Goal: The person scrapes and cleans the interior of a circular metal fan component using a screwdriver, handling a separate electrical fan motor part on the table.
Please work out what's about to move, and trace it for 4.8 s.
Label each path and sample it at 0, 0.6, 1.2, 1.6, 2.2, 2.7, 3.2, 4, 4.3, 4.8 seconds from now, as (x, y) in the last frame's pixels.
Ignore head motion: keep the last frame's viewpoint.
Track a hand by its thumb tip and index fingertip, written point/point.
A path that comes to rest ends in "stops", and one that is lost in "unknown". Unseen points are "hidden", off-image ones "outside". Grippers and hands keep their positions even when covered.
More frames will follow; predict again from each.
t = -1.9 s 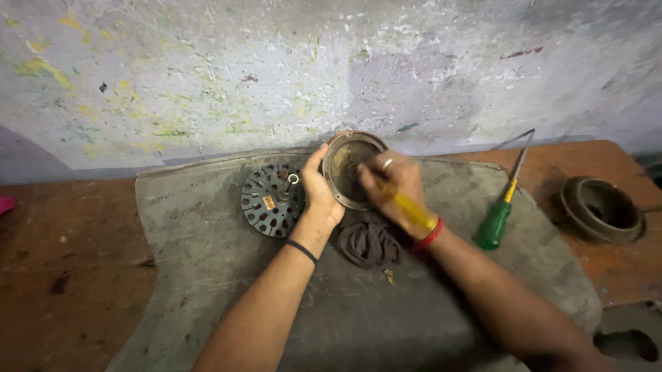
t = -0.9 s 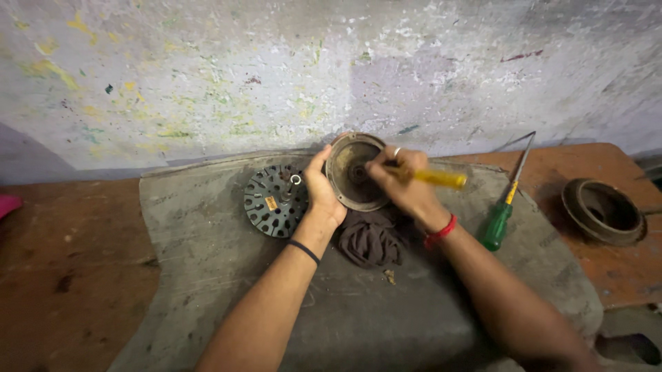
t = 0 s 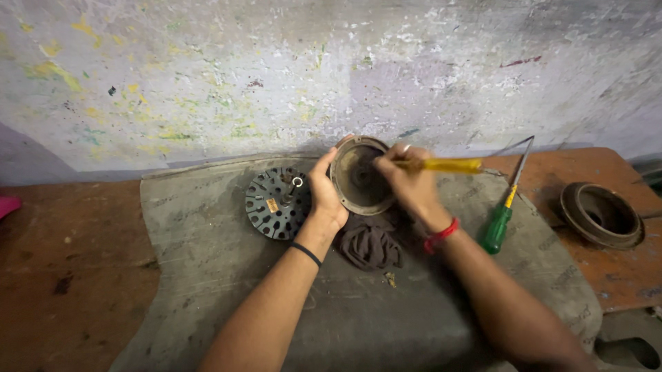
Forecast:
yellow-handled screwdriver: (426, 164) (403, 197) (402, 212) (405, 202) (395, 211) (400, 212) (391, 217) stops
left hand: (332, 151)/(354, 138) (331, 149)/(354, 144) (325, 151)/(345, 149) (321, 145)/(342, 146) (328, 148)/(353, 147) (327, 143)/(356, 148) (327, 149)/(350, 149) stops
right hand: (379, 160)/(381, 167) (365, 176)/(374, 178) (357, 181)/(362, 180) (363, 183)/(369, 186) (356, 190)/(364, 188) (359, 183)/(367, 181) stops

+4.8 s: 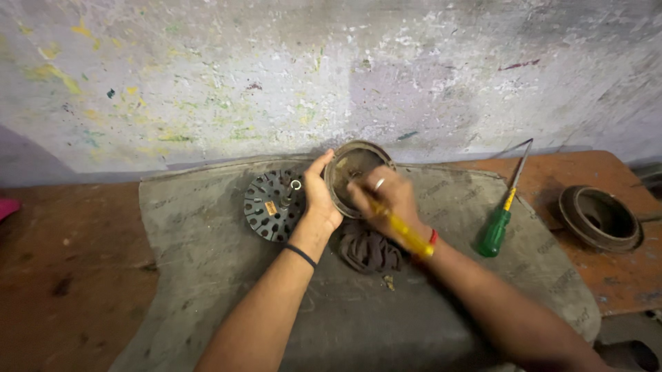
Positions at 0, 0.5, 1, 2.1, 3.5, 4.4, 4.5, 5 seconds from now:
yellow-handled screwdriver: (391, 218) (397, 204) (388, 215) (397, 219) (397, 205) (380, 226) (391, 212) (391, 213)

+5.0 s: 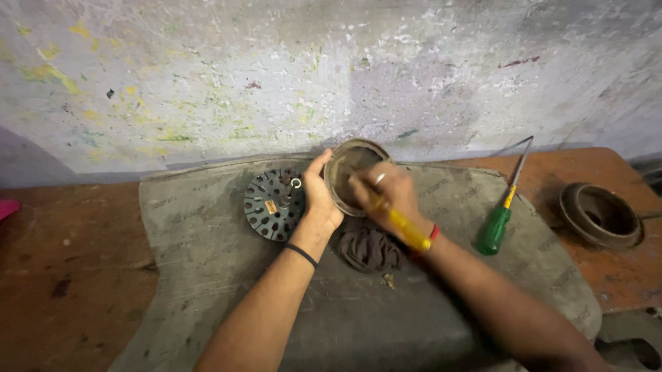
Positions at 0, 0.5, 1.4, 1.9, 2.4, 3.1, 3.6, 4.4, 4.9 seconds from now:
yellow-handled screwdriver: (391, 212) (386, 221) (375, 230) (393, 205) (379, 231) (382, 232) (398, 201) (407, 220) (406, 214)
left hand: (326, 153)/(347, 151) (326, 151)/(346, 151) (327, 152)/(347, 151) (326, 151)/(347, 150) (327, 151)/(346, 151) (326, 151)/(346, 150) (328, 153)/(347, 150) (337, 155)/(350, 148) (340, 144)/(364, 144)
right hand: (354, 180)/(361, 179) (351, 189)/(358, 186) (349, 194)/(353, 189) (357, 181)/(364, 181) (351, 193)/(355, 187) (351, 196)/(356, 193) (364, 178)/(370, 180) (365, 184)/(373, 183) (363, 192)/(369, 191)

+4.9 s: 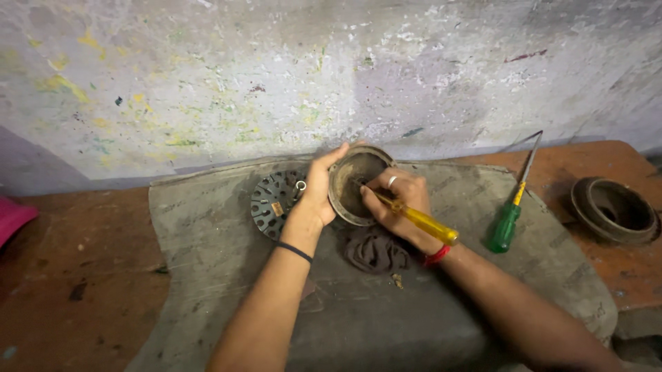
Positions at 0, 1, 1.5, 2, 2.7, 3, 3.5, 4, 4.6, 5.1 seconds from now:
yellow-handled screwdriver: (409, 213) (393, 208) (387, 223) (391, 212) (383, 226) (386, 220) (389, 210) (389, 223) (393, 211) (399, 201)
left hand: (342, 144)/(367, 143) (328, 152)/(349, 149) (330, 154)/(344, 149) (332, 151)/(353, 152) stops
right hand: (366, 191)/(372, 190) (360, 179)/(366, 178) (354, 191)/(358, 185) (355, 183)/(362, 180) (353, 188)/(358, 185) (355, 183)/(363, 183) (356, 178)/(363, 177) (353, 185)/(360, 183) (356, 180)/(363, 179) (357, 174)/(363, 172)

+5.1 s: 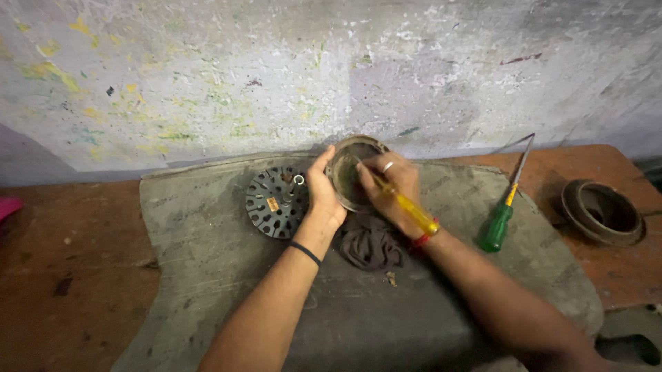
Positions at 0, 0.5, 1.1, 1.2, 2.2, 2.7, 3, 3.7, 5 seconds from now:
yellow-handled screwdriver: (398, 198) (388, 218) (390, 215) (393, 207) (390, 211) (397, 200) (396, 199) (387, 212) (388, 217)
right hand: (357, 171)/(363, 169) (352, 186)/(357, 180) (353, 181)/(360, 178) (357, 176)/(362, 176) (357, 178)/(364, 175) (362, 173)/(368, 172) (362, 174)/(366, 172) (358, 179)/(369, 182) (357, 187)/(360, 182)

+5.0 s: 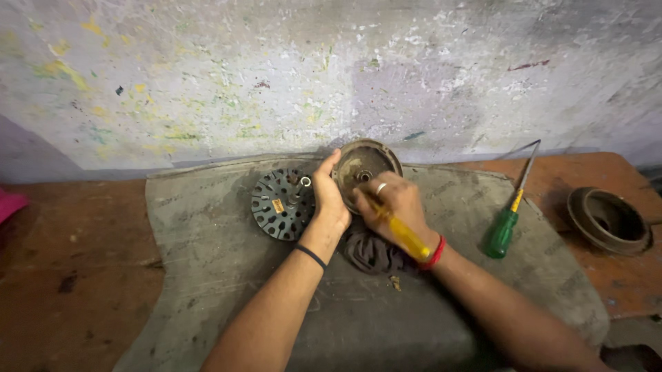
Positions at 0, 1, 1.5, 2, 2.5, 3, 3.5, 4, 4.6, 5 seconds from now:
yellow-handled screwdriver: (392, 221) (401, 217) (412, 203) (417, 201) (394, 212) (399, 205) (392, 218) (397, 205) (401, 199) (396, 213)
left hand: (334, 153)/(353, 152) (340, 152)/(356, 149) (341, 152)/(361, 154) (345, 144)/(368, 157) (334, 152)/(358, 153) (333, 155)/(349, 152) (334, 154)/(345, 150) (333, 159)/(349, 156) (334, 155)/(350, 151) (332, 160)/(349, 157)
right hand: (361, 190)/(364, 186) (366, 186)/(373, 185) (372, 180)/(375, 177) (372, 180)/(376, 179) (360, 192)/(365, 186) (363, 179)/(370, 176) (356, 189)/(363, 185) (360, 178)/(367, 176) (364, 174)/(370, 172) (356, 182)/(362, 177)

